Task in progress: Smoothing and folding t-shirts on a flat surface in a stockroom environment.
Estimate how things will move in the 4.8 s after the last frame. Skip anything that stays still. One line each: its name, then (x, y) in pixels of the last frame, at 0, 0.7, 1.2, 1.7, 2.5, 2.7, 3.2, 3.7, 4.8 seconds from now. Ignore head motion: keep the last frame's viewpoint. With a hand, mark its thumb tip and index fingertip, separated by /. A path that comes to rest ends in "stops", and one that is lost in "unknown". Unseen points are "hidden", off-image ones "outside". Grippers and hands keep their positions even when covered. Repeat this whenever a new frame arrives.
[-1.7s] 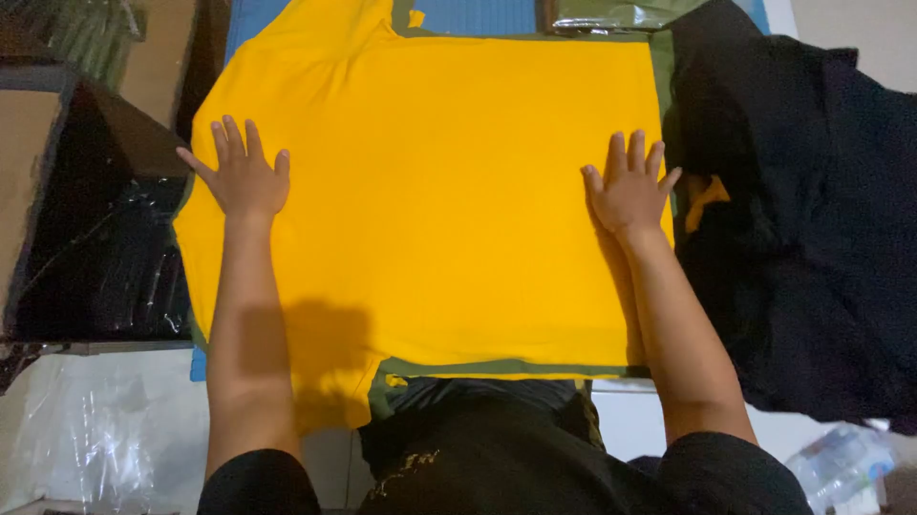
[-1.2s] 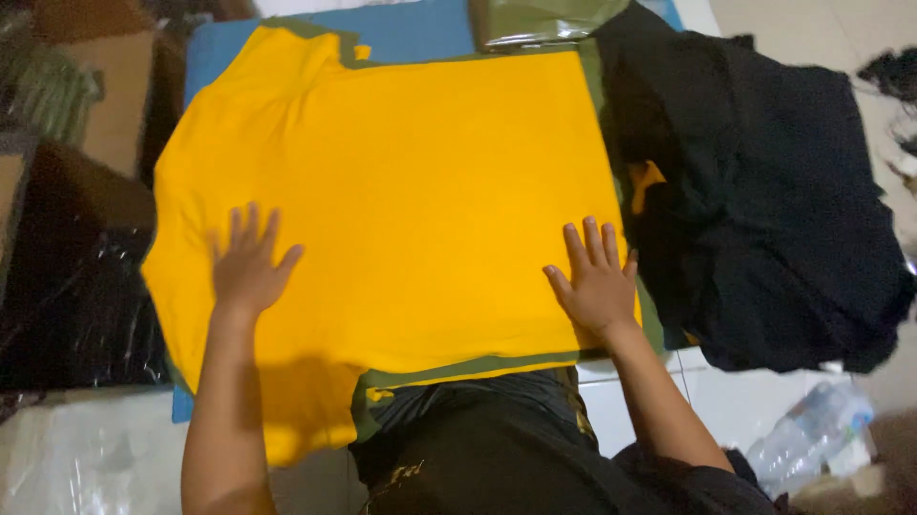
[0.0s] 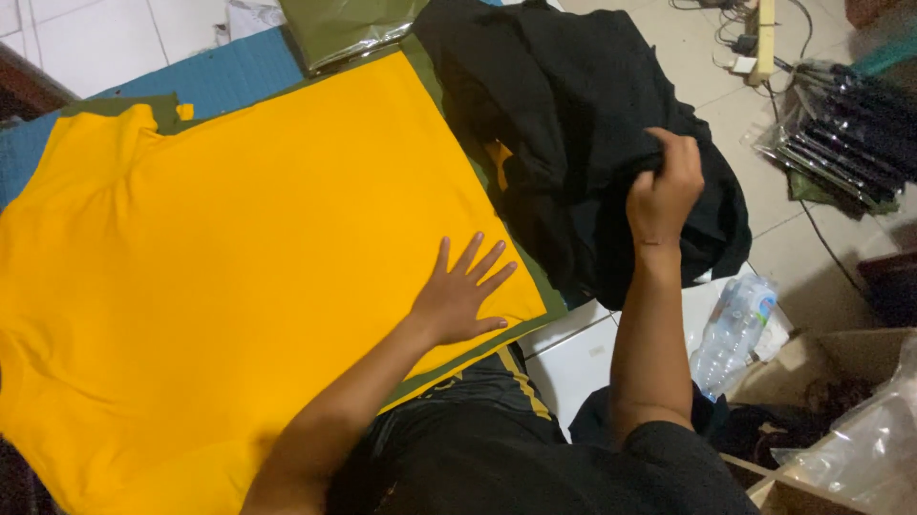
small black t-shirt: (573, 122) (479, 151) (479, 158) (340, 181) (355, 196) (288, 187) (292, 209) (294, 215) (328, 241)
left hand: (510, 323)/(514, 266) (409, 240)/(379, 217) (396, 206)/(390, 175) (156, 177)/(146, 170) (218, 254)/(185, 238) (91, 259)/(76, 231) (118, 358)/(117, 329) (193, 281)/(183, 276) (132, 391)/(112, 400)
right hand: (660, 164)/(643, 131) (425, 211)/(417, 195) (494, 165)/(492, 147) (314, 293)/(285, 261) (395, 185)/(380, 162) (374, 134)/(360, 124) (383, 217)/(390, 190) (381, 230)/(394, 226) (105, 322)/(82, 306)

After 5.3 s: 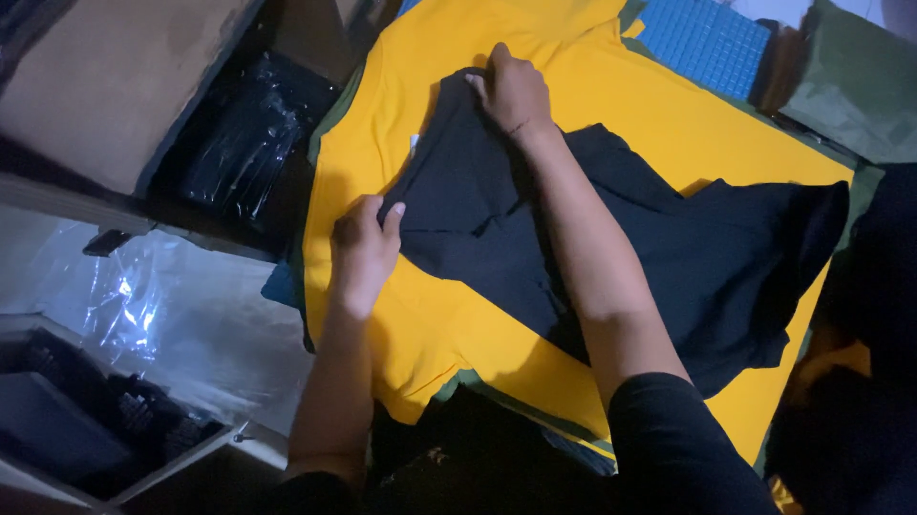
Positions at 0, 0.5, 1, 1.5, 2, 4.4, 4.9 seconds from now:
small black t-shirt: (623, 236) (602, 228) (597, 208) (600, 198) (562, 197) (570, 192) (574, 188)
left hand: (399, 208)/(383, 208) (418, 210)/(402, 184) (346, 171)/(348, 171) (419, 98)/(396, 60) (424, 36)/(426, 35) (426, 40)/(428, 33) (461, 56)/(457, 36)
right hand: (469, 75)/(494, 71) (468, 46)/(507, 60) (439, 26)/(467, 23) (448, 64)/(442, 50) (499, 70)/(531, 70) (759, 192)/(783, 195) unknown

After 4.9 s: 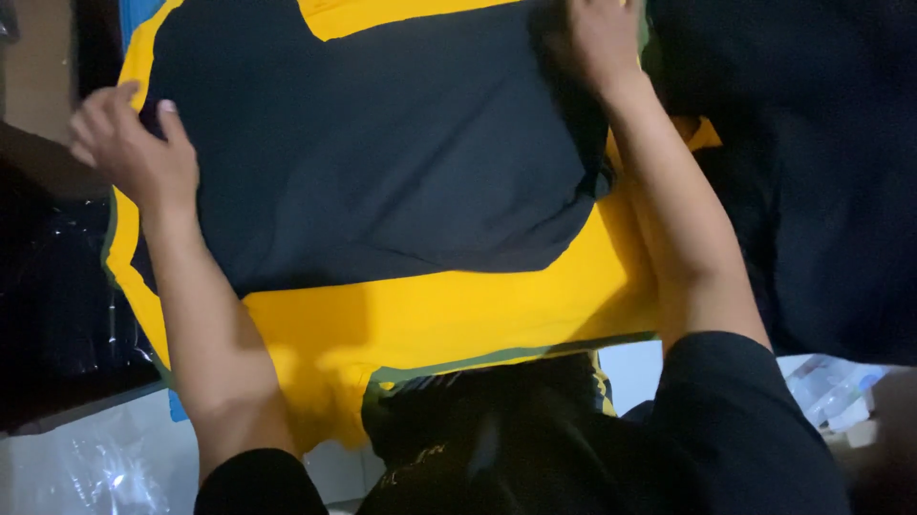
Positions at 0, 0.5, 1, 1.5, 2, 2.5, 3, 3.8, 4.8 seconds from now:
small black t-shirt: (380, 143) (372, 152) (388, 201) (398, 206) (389, 224) (397, 197) (387, 198) (372, 195) (370, 192)
left hand: (166, 103)/(143, 89) (297, 242)/(270, 240) (272, 349)/(255, 340) (262, 328)/(241, 327) (205, 350)/(208, 355) (224, 358)/(208, 362) (204, 316)/(178, 341) (151, 298)/(143, 300) (365, 364)/(333, 307)

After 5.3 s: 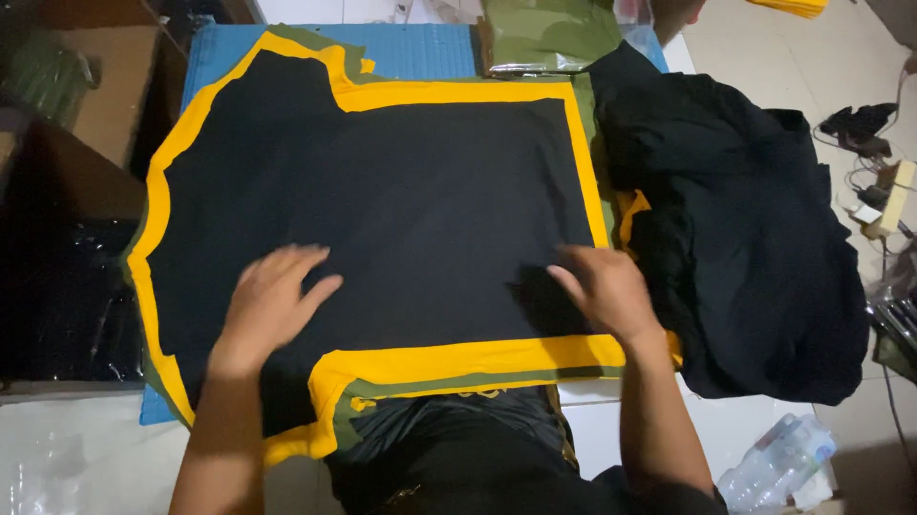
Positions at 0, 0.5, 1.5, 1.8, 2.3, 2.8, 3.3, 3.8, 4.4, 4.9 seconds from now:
large black t-shirt: (738, 229) (738, 229) (738, 229) (738, 229) (738, 229) (727, 230) (721, 237) (668, 240) (628, 243) (479, 190)
left hand: (335, 281)/(324, 260) (352, 183)/(329, 153) (325, 145)/(294, 109) (419, 226)/(413, 181) (529, 260)/(536, 212) (568, 252)/(574, 215) (554, 216)/(553, 186) (516, 180)/(515, 151) (495, 172)/(500, 155) (351, 70)/(347, 52)
right hand: (543, 271)/(565, 272) (429, 180)/(434, 144) (487, 151)/(507, 123) (517, 203)/(537, 172) (681, 262)/(721, 246) (730, 274)/(721, 275) (695, 199)/(717, 180) (551, 214)/(562, 189) (799, 295)/(802, 296) (516, 310)/(512, 313)

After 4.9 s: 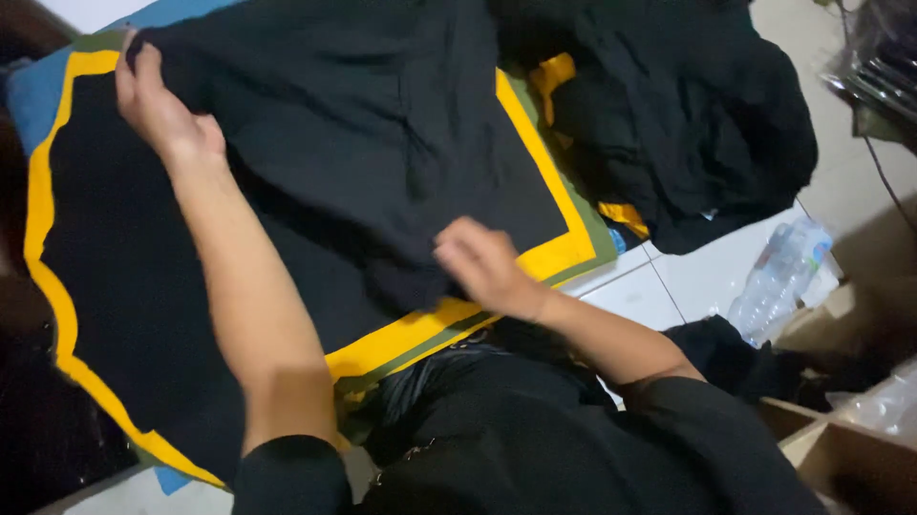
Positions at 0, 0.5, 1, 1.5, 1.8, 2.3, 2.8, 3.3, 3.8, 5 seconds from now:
large black t-shirt: (380, 129) (366, 175) (325, 181) (334, 188) (341, 188) (352, 190) (361, 191) (364, 187) (360, 199) (367, 181)
left hand: (154, 52)/(137, 31) (321, 207)/(275, 186) (130, 209)/(118, 195) (260, 217)/(229, 207) (245, 227)/(257, 207) (309, 279)/(325, 270) (284, 155)/(283, 143) (285, 149)/(253, 120) (204, 168)/(185, 156) (179, 79)/(165, 67)
right hand: (444, 250)/(443, 254) (418, 116)/(392, 86) (396, 94)/(395, 82) (389, 149)/(396, 88) (420, 100)/(426, 71) (485, 105)/(478, 122) (433, 80)/(448, 71) (406, 64)/(414, 41) (436, 40)/(451, 35) outside

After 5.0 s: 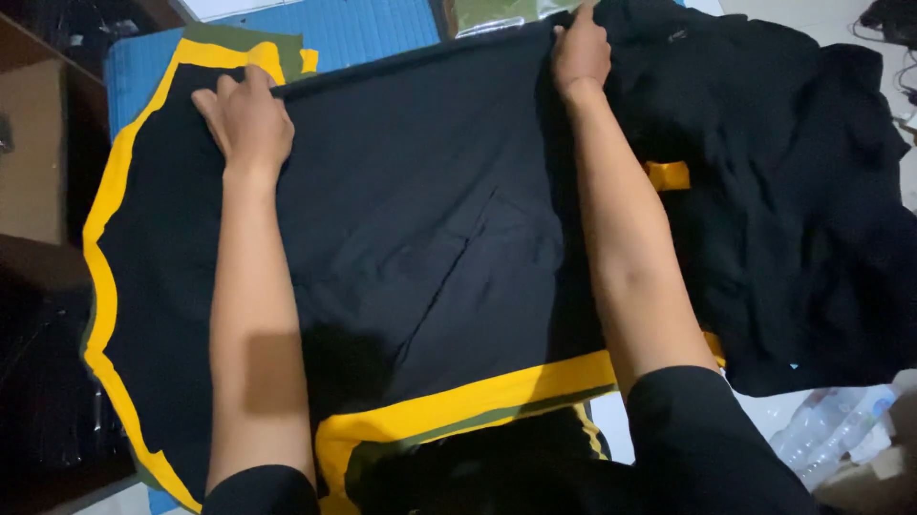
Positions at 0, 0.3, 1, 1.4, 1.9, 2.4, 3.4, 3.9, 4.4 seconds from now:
large black t-shirt: (423, 222) (432, 218) (356, 266) (373, 253) (370, 248) (385, 243) (402, 241) (387, 245) (381, 247)
left hand: (274, 98)/(264, 84) (299, 101)/(283, 86) (120, 324)/(129, 324) (210, 310)/(188, 312) (204, 348)/(193, 344) (226, 319)/(180, 301) (198, 321)/(174, 335) (185, 347)/(184, 351) (167, 360)/(190, 363)
right hand: (559, 26)/(576, 16) (535, 38)/(560, 19) (586, 334)/(610, 329) (464, 260)/(494, 248) (190, 221)/(147, 216) (326, 154)/(312, 136) (246, 186)/(254, 173) (247, 203)/(237, 189) (263, 150)/(263, 139)

